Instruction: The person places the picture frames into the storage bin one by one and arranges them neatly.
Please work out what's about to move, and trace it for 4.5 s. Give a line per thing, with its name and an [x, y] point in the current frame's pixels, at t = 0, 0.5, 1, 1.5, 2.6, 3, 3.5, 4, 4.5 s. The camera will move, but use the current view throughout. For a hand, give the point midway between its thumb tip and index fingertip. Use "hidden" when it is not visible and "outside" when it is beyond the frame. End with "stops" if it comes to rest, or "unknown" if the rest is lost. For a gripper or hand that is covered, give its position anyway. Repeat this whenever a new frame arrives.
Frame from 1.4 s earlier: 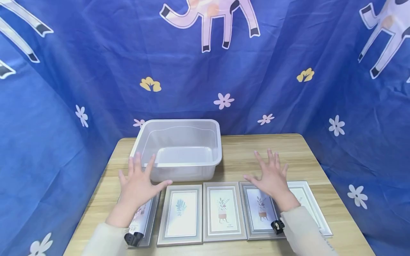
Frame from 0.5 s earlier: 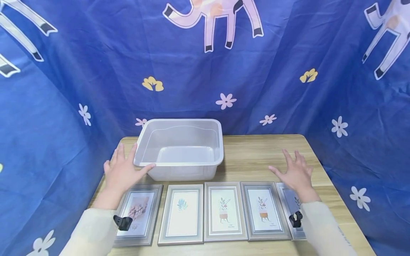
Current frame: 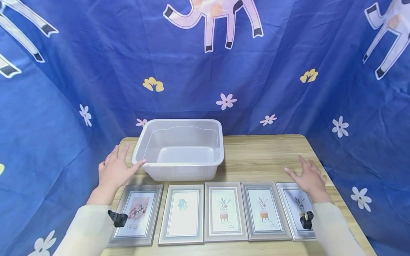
white picture frame with potted plant print: [301, 210] [301, 210] [301, 210] [301, 210] [301, 210] [302, 209] [304, 209] [307, 205] [310, 202]
right hand: [284, 162] [292, 167] [296, 176] [297, 182] [300, 187] [301, 188] [303, 185] [308, 179] [312, 174]

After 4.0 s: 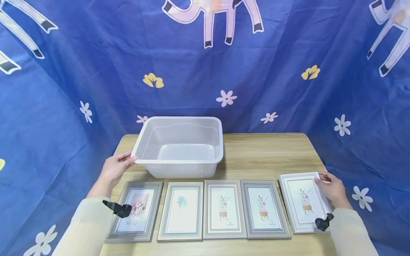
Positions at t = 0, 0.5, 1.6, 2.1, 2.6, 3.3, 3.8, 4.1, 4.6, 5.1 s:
white picture frame with potted plant print: [306, 202] [308, 198] [309, 180] [304, 165] [291, 150] [269, 129] [251, 116] [240, 113] [222, 115] [215, 122]
right hand: [308, 177] [313, 172] [315, 155] [314, 145] [303, 135] [284, 122] [264, 112] [250, 109] [230, 111] [218, 117]

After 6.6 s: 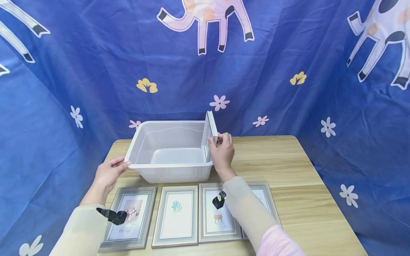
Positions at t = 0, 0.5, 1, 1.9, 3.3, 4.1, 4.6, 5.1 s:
right hand: [202, 137] [202, 140] [201, 144] [200, 150] [204, 148] [228, 158] [241, 163] [252, 171]

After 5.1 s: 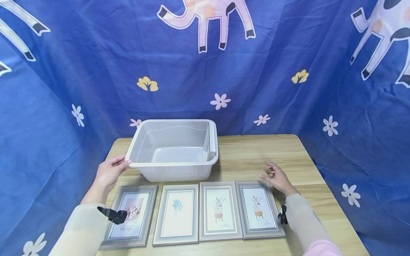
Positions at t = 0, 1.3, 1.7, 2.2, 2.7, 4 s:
gray picture frame with potted plant print: [258, 208] [258, 208] [259, 208] [259, 207] [262, 203] [266, 188]
right hand: [253, 170] [256, 186] [257, 186] [259, 185] [262, 179] [270, 161]

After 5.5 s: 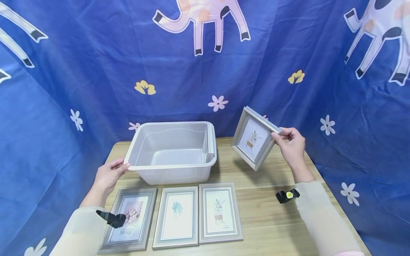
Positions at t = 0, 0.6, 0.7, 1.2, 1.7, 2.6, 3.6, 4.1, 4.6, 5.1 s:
gray picture frame with potted plant print: [254, 139] [245, 116] [243, 114] [224, 107] [209, 113] [200, 132] [199, 139] [201, 143] stops
right hand: [267, 132] [256, 115] [254, 112] [233, 105] [214, 110] [196, 130] [190, 144] [189, 149] [190, 152] [191, 153]

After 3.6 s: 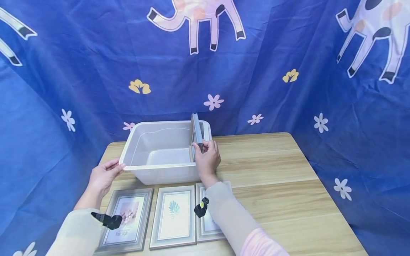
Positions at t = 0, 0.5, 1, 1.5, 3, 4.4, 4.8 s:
right hand: [187, 143] [186, 149] [187, 151] [187, 153] [189, 152] [206, 162] [212, 172]

